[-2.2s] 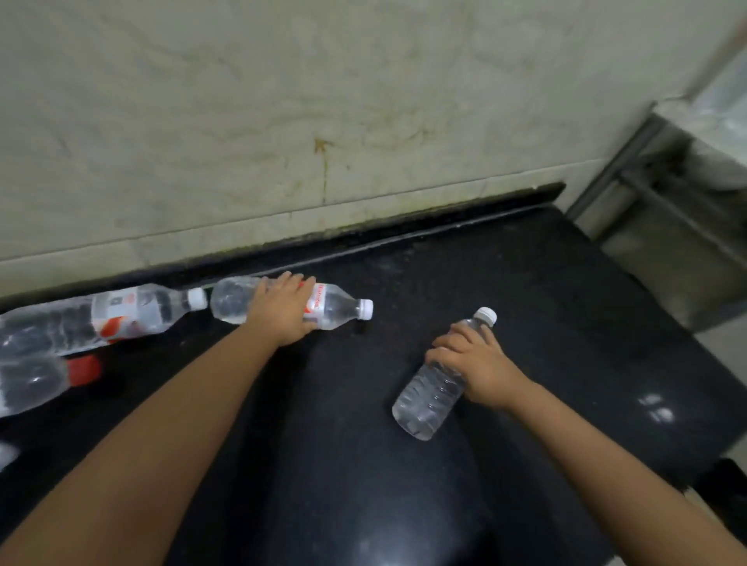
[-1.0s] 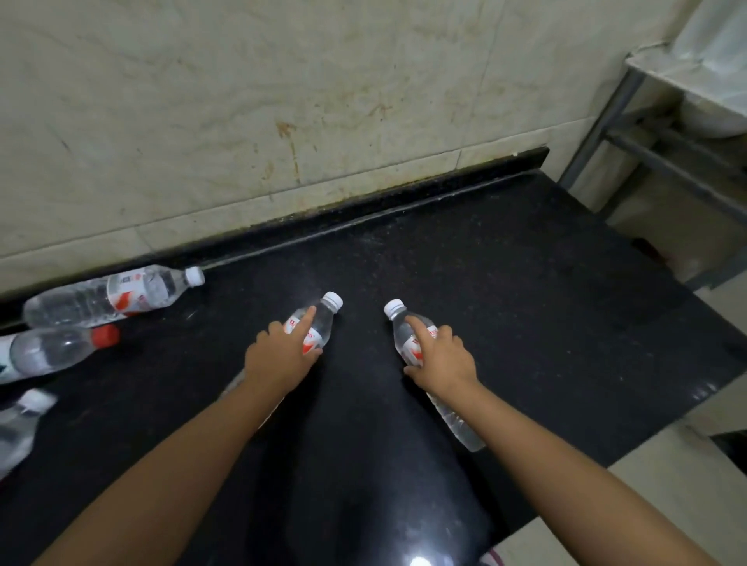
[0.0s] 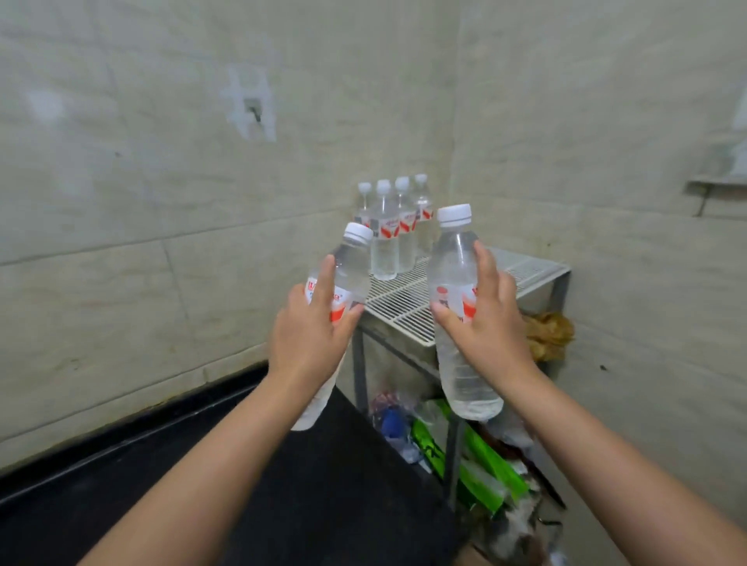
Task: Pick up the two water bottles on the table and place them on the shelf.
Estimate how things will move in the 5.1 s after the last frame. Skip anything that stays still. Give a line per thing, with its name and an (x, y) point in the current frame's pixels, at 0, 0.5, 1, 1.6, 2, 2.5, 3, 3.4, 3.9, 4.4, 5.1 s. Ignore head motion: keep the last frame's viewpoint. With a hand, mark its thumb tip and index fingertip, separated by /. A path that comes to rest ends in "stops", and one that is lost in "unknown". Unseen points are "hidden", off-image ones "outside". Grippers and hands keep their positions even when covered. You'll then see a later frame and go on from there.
clear water bottle with white cap: (330, 327) (427, 232) (447, 228) (450, 222) (450, 224) (447, 226) (449, 221) (445, 221) (436, 218) (442, 212) (455, 239)
clear water bottle with white cap: (463, 315) (510, 215) (476, 222) (469, 220) (477, 220) (478, 220) (476, 223) (476, 220) (450, 216) (448, 215) hidden
left hand: (360, 300)/(328, 245) (445, 209)/(416, 180) (451, 217)/(424, 199) (453, 216)/(427, 199) (445, 186)/(424, 182) (439, 188)/(423, 186) (443, 189)/(433, 177) (441, 188)/(434, 176) (432, 187)/(422, 176) (434, 179)/(424, 168) (347, 331)/(311, 316)
right hand: (429, 301)/(465, 236) (492, 206)/(523, 168) (465, 219)/(470, 190) (460, 218)/(464, 194) (456, 176)/(476, 185) (463, 183)/(468, 189) (464, 189)/(464, 187) (467, 185)/(464, 181) (442, 183)/(438, 178) (437, 186)/(432, 172) (352, 284)/(330, 273)

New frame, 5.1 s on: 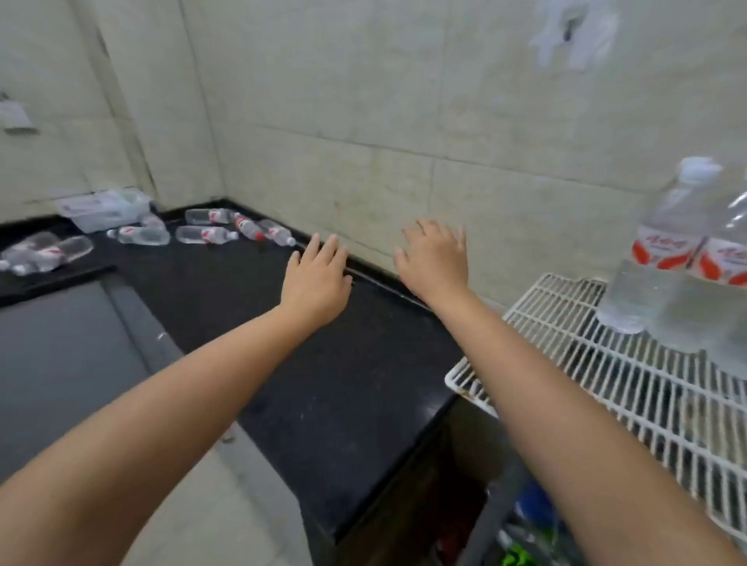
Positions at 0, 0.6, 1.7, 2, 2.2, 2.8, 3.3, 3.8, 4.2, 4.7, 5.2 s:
clear water bottle with white cap: (29, 247) (29, 247) (29, 247) (29, 247) (29, 247) (24, 256) (34, 253) (27, 260) (26, 262) (68, 257) (153, 250)
clear water bottle with white cap: (56, 256) (56, 256) (56, 256) (56, 256) (50, 260) (55, 268) (94, 264) (92, 262) (89, 264) (105, 290) (158, 288)
left hand: (349, 273)/(341, 241) (73, 337)/(74, 319) outside outside outside (33, 252)/(22, 243) (30, 253)/(54, 250) (28, 253)/(48, 250) (41, 255)/(42, 240) (77, 253)/(92, 228) (149, 246)/(166, 206)
right hand: (400, 246)/(408, 228) (110, 327)/(130, 308) (43, 255)/(52, 250) (36, 252)/(35, 245) (38, 250)/(34, 253) (56, 260)/(60, 258) (68, 259)/(96, 255) (64, 259)/(86, 240) (65, 258)/(79, 239) (84, 270)/(117, 253) (133, 248)/(151, 223)

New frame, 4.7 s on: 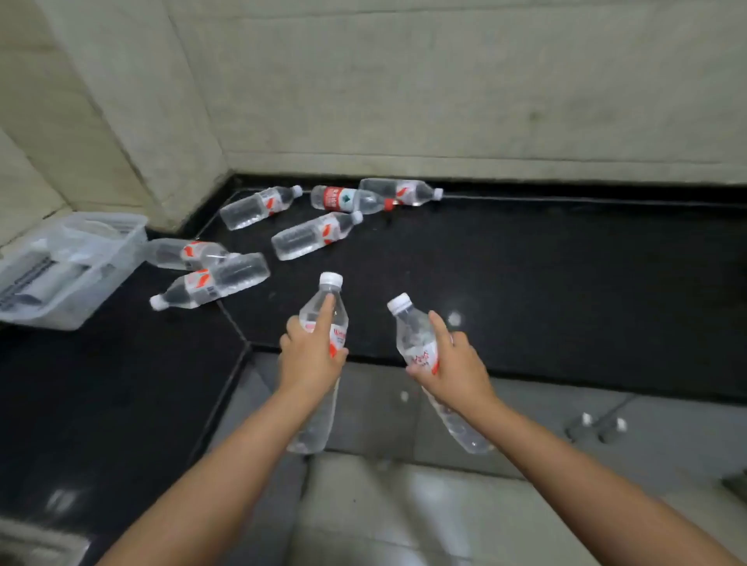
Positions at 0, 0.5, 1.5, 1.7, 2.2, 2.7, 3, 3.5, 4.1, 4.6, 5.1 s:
clear water bottle with white cap: (319, 362) outside outside outside outside outside outside outside outside outside outside
clear water bottle with white cap: (438, 373) outside outside outside outside outside outside outside outside outside outside
left hand: (345, 344)/(325, 288) outside outside outside outside outside outside outside outside outside outside
right hand: (405, 363)/(428, 305) outside outside outside outside outside outside outside outside outside outside

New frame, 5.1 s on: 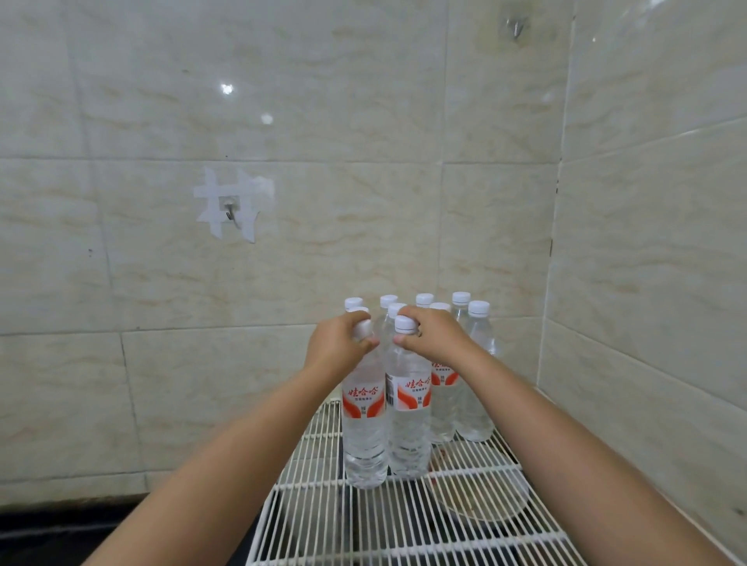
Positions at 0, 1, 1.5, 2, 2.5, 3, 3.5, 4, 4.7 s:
left hand: (376, 335)/(366, 309) (321, 386)/(309, 359) outside unknown
right hand: (393, 335)/(393, 318) (379, 415)/(382, 377) outside unknown

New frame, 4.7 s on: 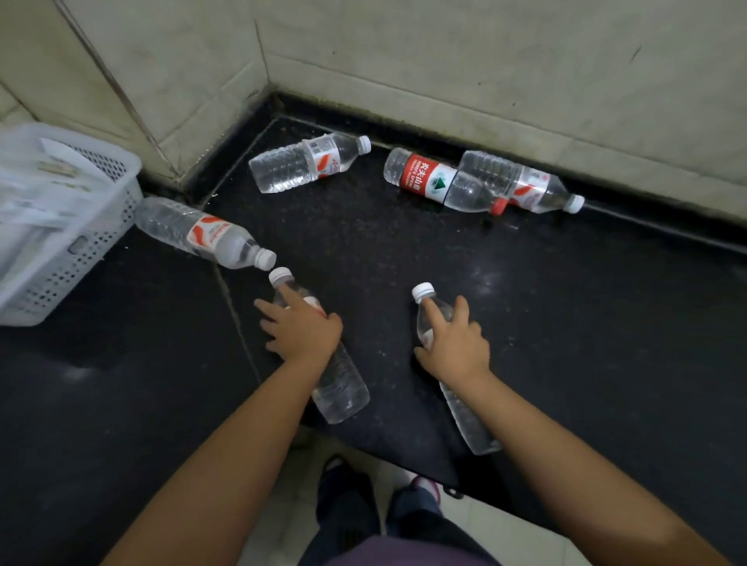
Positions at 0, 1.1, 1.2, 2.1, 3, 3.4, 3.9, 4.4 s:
clear water bottle with white cap: (319, 348) (664, 397) outside hidden hidden hidden hidden hidden
clear water bottle with white cap: (458, 369) outside outside hidden hidden hidden hidden hidden
left hand: (337, 316)/(280, 281) (708, 407)/outside outside unknown
right hand: (412, 349)/(425, 296) outside outside unknown

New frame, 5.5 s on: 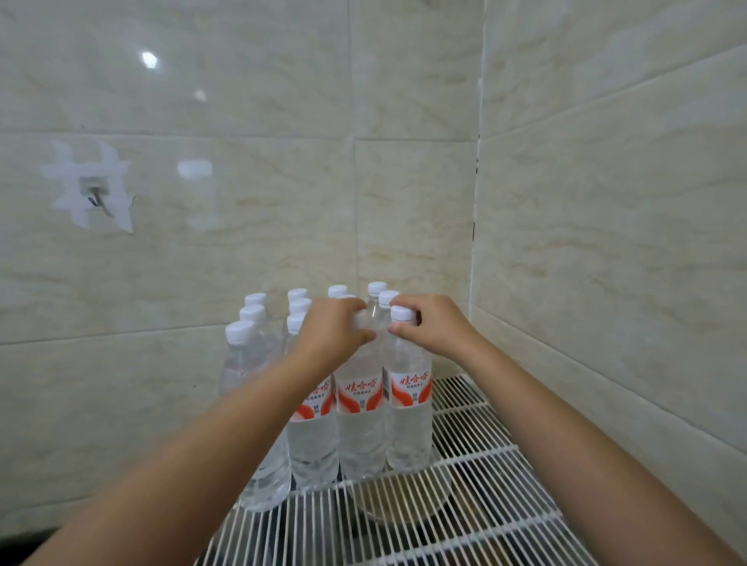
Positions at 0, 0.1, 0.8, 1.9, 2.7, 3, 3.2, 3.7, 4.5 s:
clear water bottle with white cap: (409, 391) (409, 390) (412, 406) hidden hidden hidden hidden hidden hidden
left hand: (374, 329)/(361, 298) (376, 328)/(363, 300) (24, 469)/(22, 412) unknown
right hand: (386, 324)/(386, 300) (386, 323)/(388, 295) (53, 457)/(88, 433) unknown

